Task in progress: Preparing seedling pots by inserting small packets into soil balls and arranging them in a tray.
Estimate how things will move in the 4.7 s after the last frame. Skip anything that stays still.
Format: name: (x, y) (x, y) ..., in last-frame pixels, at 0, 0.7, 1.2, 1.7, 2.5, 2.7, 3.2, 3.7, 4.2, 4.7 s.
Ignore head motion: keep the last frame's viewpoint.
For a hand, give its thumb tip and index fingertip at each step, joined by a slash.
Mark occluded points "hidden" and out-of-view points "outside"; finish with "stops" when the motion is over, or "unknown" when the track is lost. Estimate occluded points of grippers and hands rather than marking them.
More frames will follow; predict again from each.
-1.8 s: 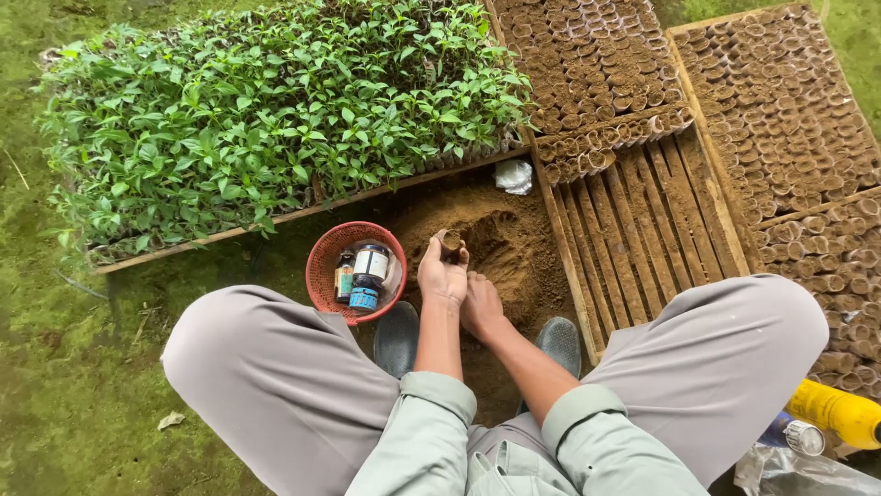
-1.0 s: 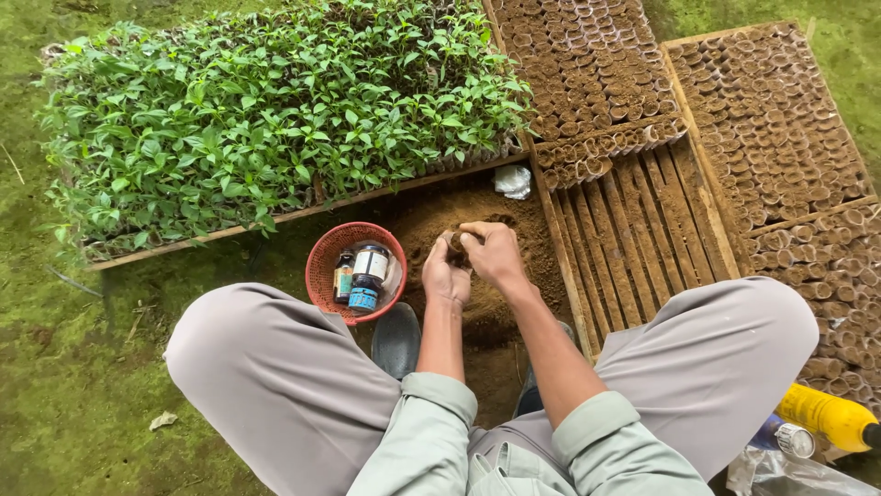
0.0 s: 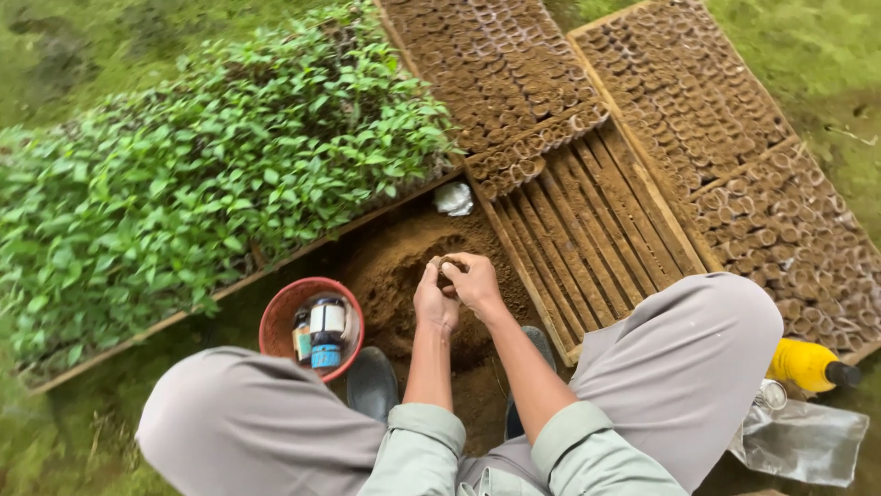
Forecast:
small soil-filled plastic sleeve: (447, 271) (575, 194) (568, 178) (565, 181) (542, 154) stops
left hand: (429, 263)/(436, 256) (567, 206)/(559, 200) (561, 196)/(556, 193) (560, 197)/(553, 196) (538, 231)/(532, 233) (499, 248)/(499, 255) (404, 285)/(415, 291) (414, 269)/(422, 279) (416, 253)/(424, 254) (412, 256)/(419, 255)
right hand: (457, 258)/(456, 251) (581, 194)/(580, 188) (570, 176)/(568, 171) (562, 177)/(561, 174) (568, 199)/(568, 197) (518, 237)/(520, 230) (431, 266)/(438, 287) (430, 258)/(439, 272) (436, 200)/(435, 196) (444, 197)/(442, 195)

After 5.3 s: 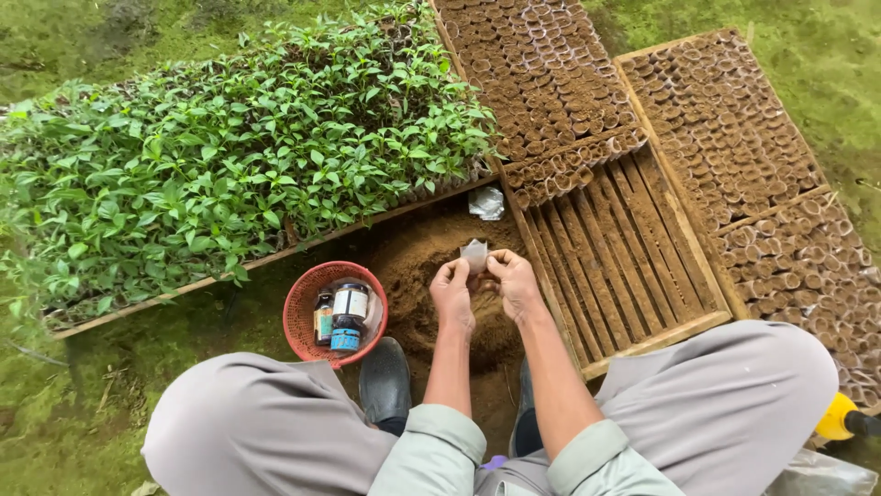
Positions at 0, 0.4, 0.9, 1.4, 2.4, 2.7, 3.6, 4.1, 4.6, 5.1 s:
small translucent plastic sleeve: (474, 258) (472, 268) (462, 278) (470, 281) (461, 276) (464, 284) (455, 284) (466, 280) stops
left hand: (462, 260)/(464, 261) (453, 275)/(457, 275) (450, 273)/(453, 275) (450, 278)/(456, 279) (458, 285)/(446, 275) (458, 288)/(445, 272) (447, 288)/(436, 280) (433, 289)/(432, 287) (468, 285)/(457, 276) (461, 283)/(460, 281)
right hand: (487, 257)/(488, 256) (487, 268)/(487, 268) (481, 278)/(483, 282) (484, 275)/(483, 279) (472, 283)/(473, 278) (471, 287)/(469, 283) (457, 284)/(462, 287) (466, 281)/(469, 281) (470, 282)/(467, 278) (468, 289)/(464, 284)

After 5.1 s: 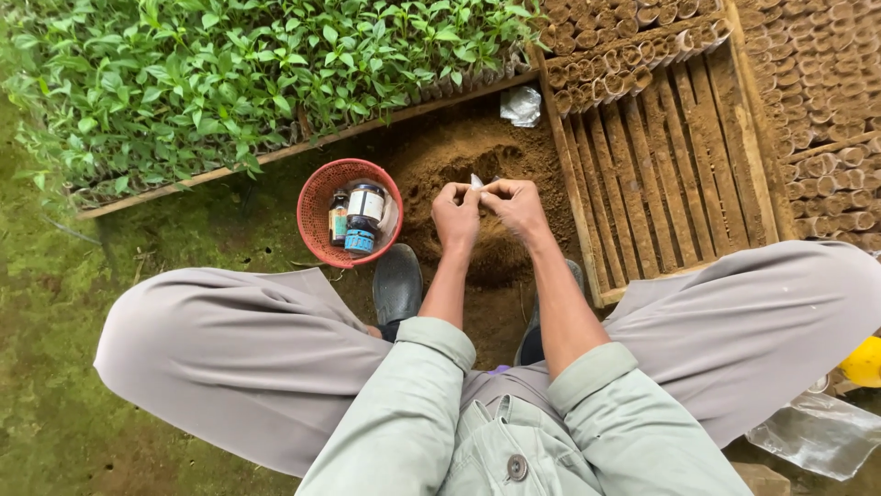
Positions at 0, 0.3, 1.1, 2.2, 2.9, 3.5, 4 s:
small translucent plastic sleeve: (476, 183) (473, 186) (473, 186) (462, 198) (463, 191) stops
left hand: (475, 192)/(474, 190) (476, 195)/(477, 194) (476, 196)/(466, 189) (454, 200)/(453, 203) (456, 196)/(455, 196) (460, 195)/(461, 195) (465, 195)/(468, 195)
right hand: (481, 198)/(477, 192) (482, 192)/(483, 192) (481, 196)/(479, 191) (470, 181)/(475, 152) (470, 202)/(473, 195) (477, 193)/(475, 181) (478, 194)/(472, 176)

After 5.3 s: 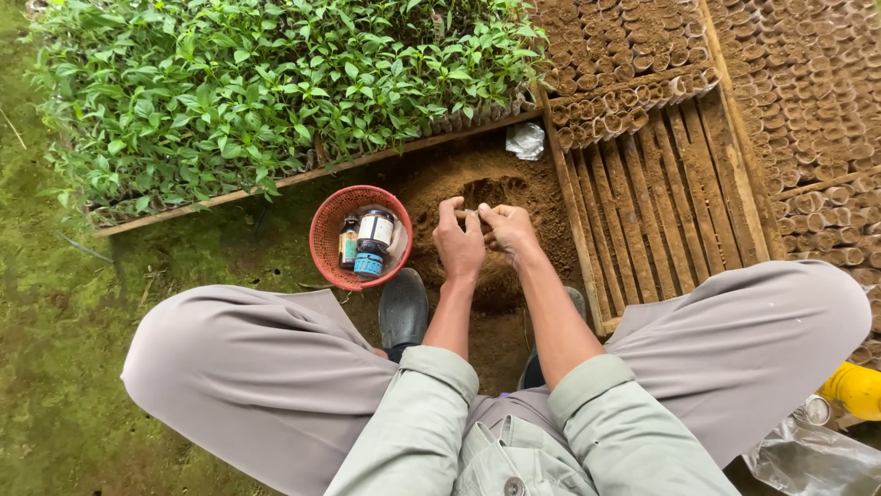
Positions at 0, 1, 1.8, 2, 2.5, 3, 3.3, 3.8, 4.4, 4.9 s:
left hand: (472, 216)/(464, 200) (459, 209)/(460, 207) (461, 213)/(457, 210) (463, 212)/(457, 210) (455, 212)/(467, 213) (462, 216)/(465, 218) (444, 215)/(450, 220) (436, 208)/(445, 209) (448, 210)/(455, 200) (452, 207)/(457, 198)
right hand: (482, 204)/(484, 220) (473, 215)/(480, 210) (474, 218)/(478, 213) (478, 221)/(478, 221) (481, 219)/(480, 210) (473, 225)/(477, 220) (479, 194)/(481, 175) (468, 243)/(467, 226) (487, 195)/(487, 190) (488, 201)/(483, 193)

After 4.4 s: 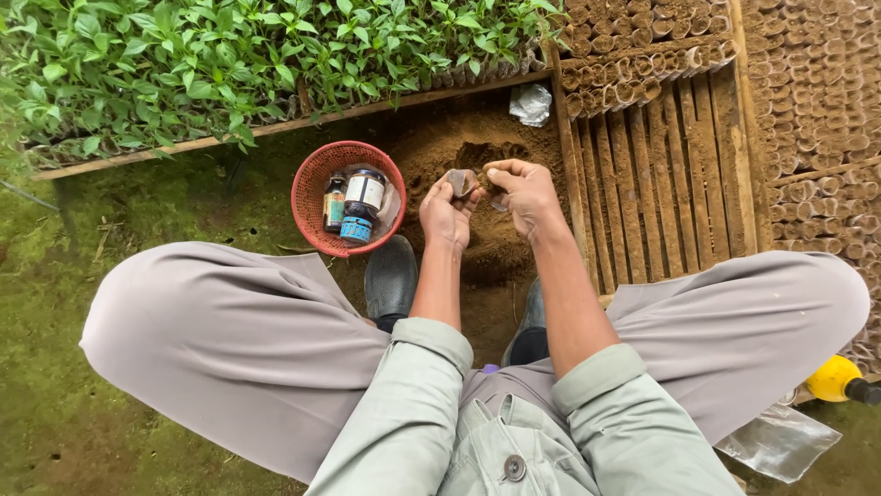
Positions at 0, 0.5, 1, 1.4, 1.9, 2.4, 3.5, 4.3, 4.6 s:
right hand: (488, 168)/(488, 163) (488, 175)/(484, 166) (487, 176)/(481, 166) (489, 194)/(478, 182) (472, 205)/(467, 189) (467, 214)/(471, 190) (467, 182)/(482, 190) (484, 193)/(481, 189) (489, 189)/(490, 184)

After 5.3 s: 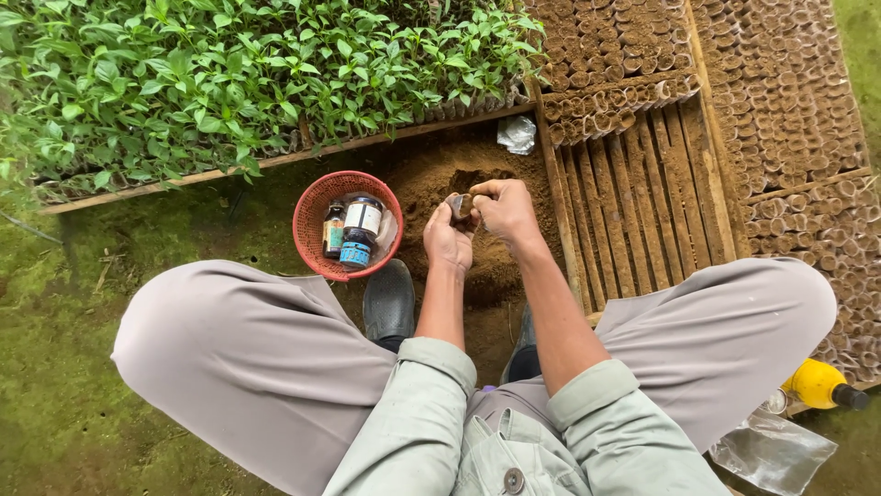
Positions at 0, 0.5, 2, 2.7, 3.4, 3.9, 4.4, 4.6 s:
small translucent plastic sleeve: (460, 207) (458, 206) (451, 201) (454, 200) (444, 199) (449, 202) (454, 205) (460, 199)
left hand: (441, 202)/(452, 194) (438, 204)/(450, 194) (427, 196)/(442, 187) (436, 196)/(446, 184) (422, 193)/(434, 184) (426, 193)/(436, 184) (436, 191)/(445, 181) (438, 194)/(448, 183)
right hand: (478, 201)/(471, 189) (480, 209)/(466, 198) (484, 214)/(485, 205) (474, 192)/(470, 180) (460, 247)/(463, 233) (468, 207)/(471, 197) (457, 195)/(463, 190) (458, 195)/(465, 188)

